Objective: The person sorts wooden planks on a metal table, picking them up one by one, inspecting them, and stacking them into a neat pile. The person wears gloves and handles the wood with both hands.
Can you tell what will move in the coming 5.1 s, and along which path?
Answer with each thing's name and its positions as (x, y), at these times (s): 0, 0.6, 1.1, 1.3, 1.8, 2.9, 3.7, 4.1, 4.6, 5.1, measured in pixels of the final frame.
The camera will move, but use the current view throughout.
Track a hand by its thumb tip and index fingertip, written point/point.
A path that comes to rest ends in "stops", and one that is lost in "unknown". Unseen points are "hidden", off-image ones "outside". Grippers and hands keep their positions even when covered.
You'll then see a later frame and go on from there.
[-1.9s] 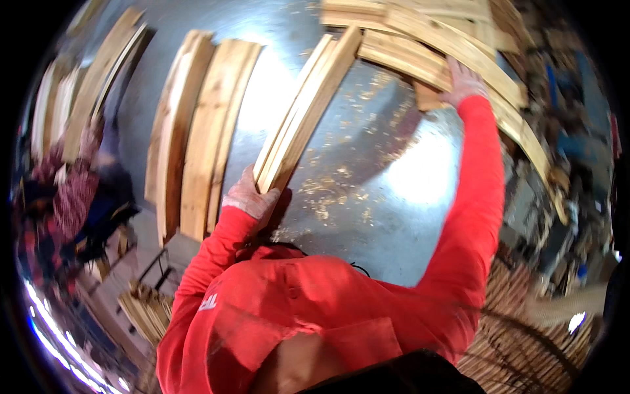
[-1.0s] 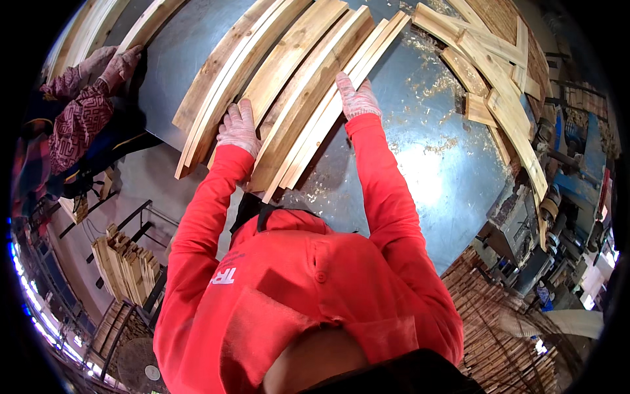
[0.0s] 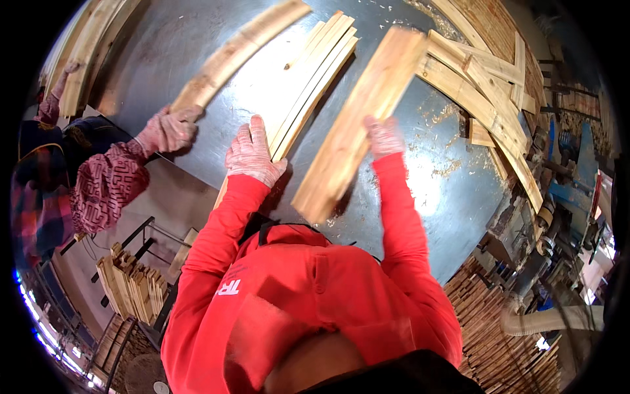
bundle of pale wooden planks: (298, 94) (274, 101) (253, 86) (232, 86) (171, 62) stops
small bundle of wooden planks: (259, 60) (239, 22) (264, 18) (264, 18) (264, 18) hidden hidden hidden hidden hidden
wide knotty wooden plank: (359, 123) (443, 57) (443, 57) (438, 70) (430, 99) hidden hidden hidden hidden hidden
pair of brown-edged planks: hidden hidden hidden hidden (461, 86) (326, 20) (320, 45) (381, 73) (246, 12) (167, 15)
tan wooden plank: hidden hidden hidden hidden hidden (425, 62) (412, 91) (194, 66) stops
stack of light wooden planks: hidden hidden hidden hidden hidden hidden hidden (470, 107) (431, 64) (401, 60)
left hand: (283, 161)/(253, 116) (262, 161)/(234, 116) (225, 165)/(201, 126) (208, 164)/(183, 125) (352, 159)/(344, 122) (268, 48)/(260, 26) (280, 78)/(268, 68) (319, 121)/(305, 93) (208, 65)/(193, 54) (178, 28)/(168, 23)
right hand: (361, 116)/(376, 124) (253, 11)/(253, 6) (386, 41)/(397, 9) (421, 84)/(418, 53) (372, 134)/(369, 125) (436, 43)/(460, 11) (453, 119)/(451, 107) (431, 88)/(446, 60) (465, 109)/(471, 73) (428, 117)/(439, 81)

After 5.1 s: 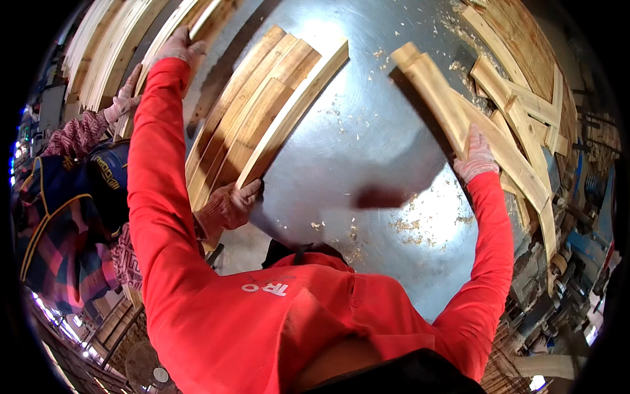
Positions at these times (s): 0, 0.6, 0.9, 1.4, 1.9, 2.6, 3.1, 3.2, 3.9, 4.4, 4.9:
stack of light wooden planks: (438, 98) (407, 150) (376, 157) (351, 163) (354, 133) (367, 128) (376, 130) (371, 131) (321, 146) (313, 122) (236, 91)
thin wooden plank: hidden (425, 173) (407, 164) hidden hidden hidden hidden hidden hidden hidden hidden
long light wooden plank: hidden (492, 151) (492, 151) (437, 122) hidden hidden hidden hidden hidden hidden hidden
broad tan wooden plank: hidden hidden hidden hidden hidden (520, 165) (475, 145) (466, 158) (437, 145) (345, 161) hidden
left hand: (202, 46)/(191, 39) (375, 152)/(378, 151) (372, 160)/(369, 153) (349, 151)/(342, 139) (364, 162)/(339, 129) (361, 173)/(336, 132) (372, 171)/(355, 132) (369, 173)/(345, 133) (300, 156)/(318, 148) (317, 137)/(286, 120) (218, 139)/(204, 109)
right hand: (459, 162)/(475, 124) (433, 132)/(417, 125) (409, 109)/(415, 111) (436, 147)/(442, 130) (493, 128)/(532, 141) (450, 169)/(486, 148) (477, 153)/(485, 142) (457, 137)/(458, 133) (435, 130)/(451, 127) (329, 148)/(341, 138) (404, 151)/(400, 138)

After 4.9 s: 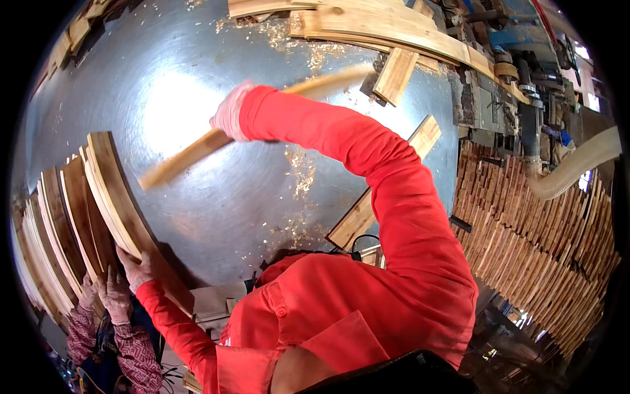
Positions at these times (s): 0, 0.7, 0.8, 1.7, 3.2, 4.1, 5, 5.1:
stack of light wooden planks: (123, 212) (130, 226) (130, 226) (130, 226) (130, 226) (127, 219) (126, 215) (125, 213)
golden wooden plank: (251, 120) (198, 163) (193, 167) (110, 252) stops
bunch of tan wooden planks: hidden (328, 24) (327, 23) (241, 181) (190, 195) (162, 213) (150, 216) (150, 215)
left hand: (143, 254)/(118, 245) (216, 239)/(210, 239) (214, 237)/(208, 237) (252, 214)/(205, 210) (185, 239)/(170, 226) (153, 259)/(138, 253) (169, 255)/(133, 252) (167, 256)/(133, 252)
right hand: (235, 135)/(227, 127) (336, 34)/(332, 10) (346, 38)/(334, 11) (210, 124)/(224, 116) (177, 188)/(194, 168) (151, 237)/(160, 199) (273, 177)/(276, 155) (316, 161)/(327, 142)

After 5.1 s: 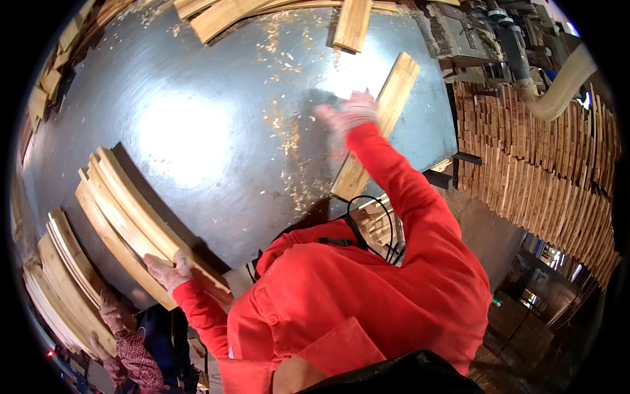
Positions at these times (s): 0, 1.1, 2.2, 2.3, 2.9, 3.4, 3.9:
stack of light wooden planks: (130, 219) (159, 251) (159, 251) (159, 251) (137, 239) (122, 226) (125, 252)
short yellowish wooden plank: (382, 120) (208, 155) (238, 129) (240, 130) (176, 204) (149, 223) hidden
bunch of tan wooden planks: (155, 217) (170, 212) (170, 212) (172, 213) (157, 219) (139, 223) hidden
wide brownish wooden plank: (231, 14) (304, 29) (224, 122) (226, 123) (166, 197) hidden hidden
left hand: (178, 252)/(144, 256) (249, 168)/(246, 168) (236, 207)/(196, 213) (225, 222)/(179, 232) (142, 278)/(133, 290) (148, 278)/(143, 274) (183, 40)/(162, 21)
right hand: (298, 117)/(305, 97) (343, 24)/outside (231, 167)/(238, 120) (232, 167)/(238, 121) (180, 246)/(181, 192) (182, 280)/(168, 238) (371, 2)/(384, 18)

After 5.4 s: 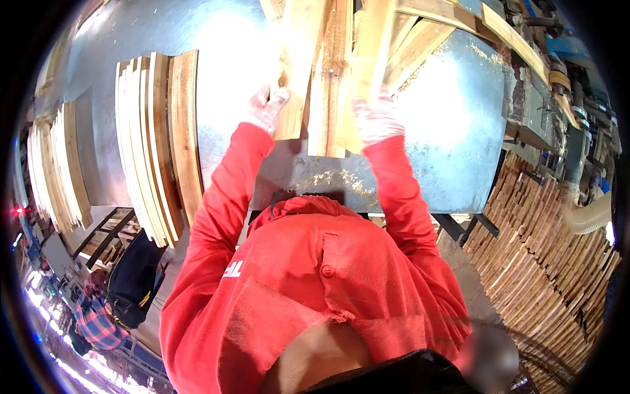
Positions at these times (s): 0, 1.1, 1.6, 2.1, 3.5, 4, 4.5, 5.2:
bunch of pale wide planks: (300, 54) (211, 86) (231, 74) (233, 41) (232, 72) (224, 107) (157, 141) (143, 127)
pale wooden plank: (372, 59) (282, 55) hidden hidden hidden hidden hidden hidden
pale wooden plank: hidden (450, 1) outside (286, 24) hidden hidden hidden hidden
pair of wide pale planks: hidden hidden hidden hidden (277, 60) (302, 61) (278, 71) (235, 82)
left hand: (294, 92)/(288, 80) (235, 132)/(221, 127) (253, 132)/(214, 118) (253, 115)/(206, 99) (257, 119)/(204, 100) (232, 122)/(193, 99) (174, 175)/(141, 166) (210, 77)/(211, 66)
right hand: (357, 99)/(362, 89) (276, 132)/(300, 94) outside (283, 53)/(286, 49) (282, 140)/(269, 142) (323, 115)/(308, 116) (323, 123)/(308, 130) (274, 114)/(275, 117)

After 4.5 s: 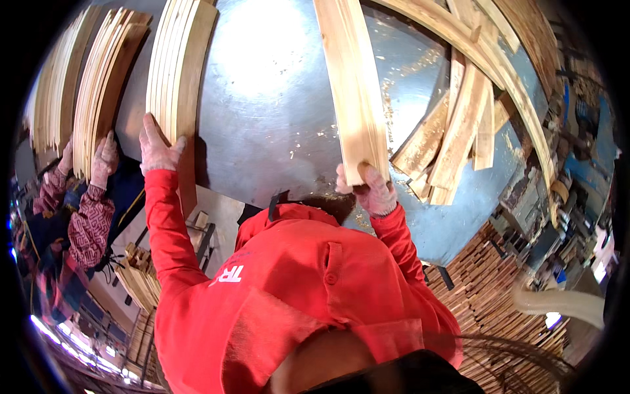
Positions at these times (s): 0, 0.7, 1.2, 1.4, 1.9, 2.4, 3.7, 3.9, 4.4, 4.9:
bunch of pale wide planks: (177, 89) (170, 69) stops
pair of wide pale planks: (352, 89) (305, 75) hidden hidden hidden hidden hidden hidden hidden hidden
wide red-streaked plank: (443, 25) (443, 25) (443, 25) outside (440, 31) (440, 31) hidden hidden hidden hidden
long knotty wooden plank: outside outside outside outside outside (482, 7) (400, 149) (369, 144) (208, 154) (323, 148)
left hand: (181, 136)/(148, 112) (282, 55)/(285, 41) (323, 47)/(310, 36) (366, 39)/outside (375, 56)/(363, 26) (393, 58)/(394, 38) (406, 137)/(406, 130) (378, 136)/(379, 124) (196, 150)/(243, 122) (306, 119)/(334, 124)
right hand: (375, 167)/(350, 159) (332, 134)/(326, 132) outside (478, 40)/(482, 38) (485, 17)/(507, 10) (497, 35)/(485, 28) (434, 163)/(432, 156) (475, 96)/(507, 75) (443, 67)/(476, 59) (476, 136)/(489, 108)

